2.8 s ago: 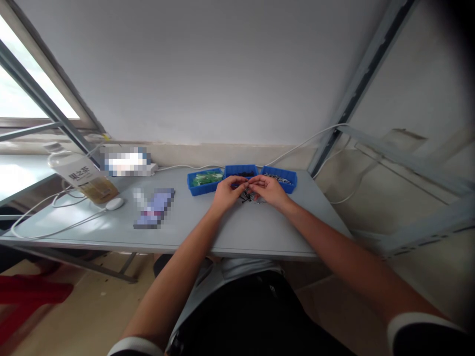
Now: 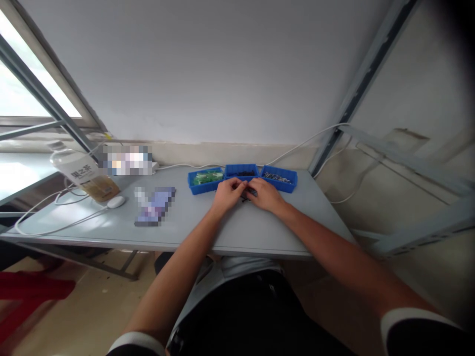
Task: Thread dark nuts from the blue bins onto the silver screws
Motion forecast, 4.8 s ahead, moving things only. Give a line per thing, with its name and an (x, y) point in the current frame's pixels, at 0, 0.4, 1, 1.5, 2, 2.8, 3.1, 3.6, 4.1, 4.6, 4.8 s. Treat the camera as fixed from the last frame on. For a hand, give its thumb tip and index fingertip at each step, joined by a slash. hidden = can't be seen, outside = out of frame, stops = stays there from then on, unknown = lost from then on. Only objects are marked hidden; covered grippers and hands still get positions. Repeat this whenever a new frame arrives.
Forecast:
left hand: (247, 183)/(244, 190) (247, 183)/(245, 189) (248, 186)/(249, 187) (245, 185)/(250, 177) (245, 183)/(245, 179) (245, 184)/(241, 178) (248, 183)/(246, 177) (248, 184)/(247, 182) stops
right hand: (245, 192)/(244, 190) (249, 193)/(245, 191) (252, 185)/(247, 178) (252, 182)/(251, 169) (248, 187)/(246, 173) (248, 186)/(248, 186) (248, 184)/(247, 186) (247, 186)/(246, 188) (247, 188)/(246, 188) (246, 187)/(247, 191) (245, 188)/(247, 193)

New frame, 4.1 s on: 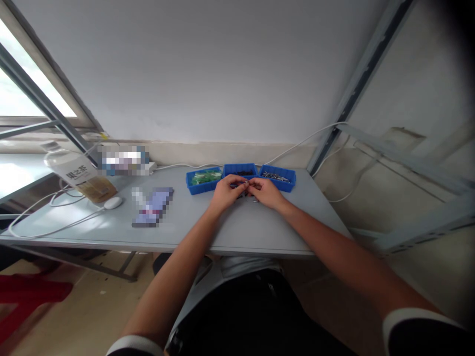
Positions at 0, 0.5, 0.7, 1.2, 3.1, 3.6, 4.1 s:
silver screw: (247, 184) (248, 184) (247, 182) (263, 170) hidden hidden hidden
left hand: (247, 185)/(247, 182) (248, 185)/(248, 183) (245, 182)/(246, 182) (244, 182)/(245, 179) (234, 272)/(242, 258) (248, 184)/(250, 184) (244, 185)/(247, 178)
right hand: (245, 187)/(245, 187) (245, 187)/(245, 190) (244, 187)/(246, 193) (263, 167)/(258, 174) (245, 193)/(243, 187) (251, 190)/(248, 191) (250, 183)/(247, 181)

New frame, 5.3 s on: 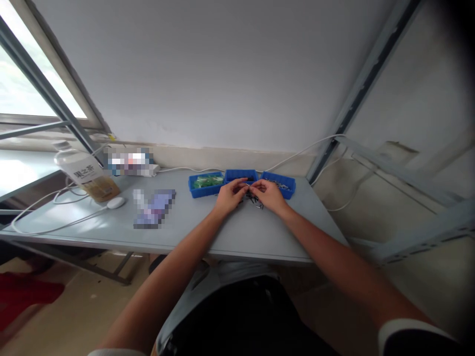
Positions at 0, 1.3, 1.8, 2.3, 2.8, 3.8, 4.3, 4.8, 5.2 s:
left hand: (248, 188)/(248, 179) (249, 191)/(250, 188) (249, 190)/(250, 189) (245, 185)/(246, 181) (238, 182)/(241, 180) (243, 187)/(244, 183) (247, 192)/(246, 183) (245, 186)/(248, 185) (249, 192)/(241, 185)
right hand: (250, 188)/(251, 188) (247, 191)/(245, 197) (247, 191)/(247, 196) (251, 184)/(249, 188) (244, 201)/(241, 192) (253, 187)/(246, 183) (251, 184)/(248, 179) (249, 189)/(242, 180) (249, 187)/(246, 183)

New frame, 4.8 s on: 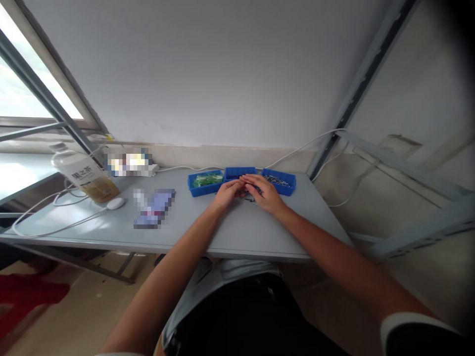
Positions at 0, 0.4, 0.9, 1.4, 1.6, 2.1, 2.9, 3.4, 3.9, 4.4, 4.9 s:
left hand: (245, 184)/(248, 183) (249, 190)/(241, 183) (247, 185)/(238, 176) (248, 187)/(247, 183) stops
right hand: (249, 186)/(241, 178) (248, 184)/(246, 181) (249, 186)/(248, 187) (247, 189)/(245, 190) (246, 189)/(245, 188) (247, 188)/(246, 186) (248, 188)/(245, 186) (247, 187)/(245, 189) (246, 189)/(243, 190) (249, 187)/(245, 184) (246, 188)/(244, 191)

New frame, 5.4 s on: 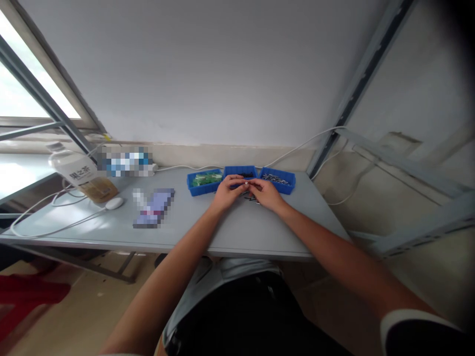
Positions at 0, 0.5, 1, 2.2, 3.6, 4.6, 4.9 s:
right hand: (248, 186)/(244, 184) (247, 186)/(244, 185) (246, 186)/(245, 191) (245, 198)/(242, 189) (248, 184)/(251, 183) (247, 187)/(245, 187) (248, 188)/(246, 186)

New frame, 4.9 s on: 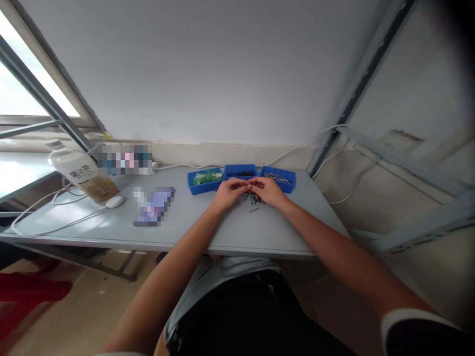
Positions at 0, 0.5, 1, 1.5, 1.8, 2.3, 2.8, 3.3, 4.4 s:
silver screw: (249, 185) (248, 183) (247, 179) (247, 185) (247, 185) (249, 182) (247, 180) (260, 169) hidden
right hand: (248, 187)/(246, 185) (246, 187)/(246, 188) (247, 185)/(247, 191) (248, 185)/(246, 184) (249, 186)/(246, 184) (249, 187)/(248, 192) (247, 188)/(246, 191) (258, 173)/(256, 175) (251, 205)/(251, 195)

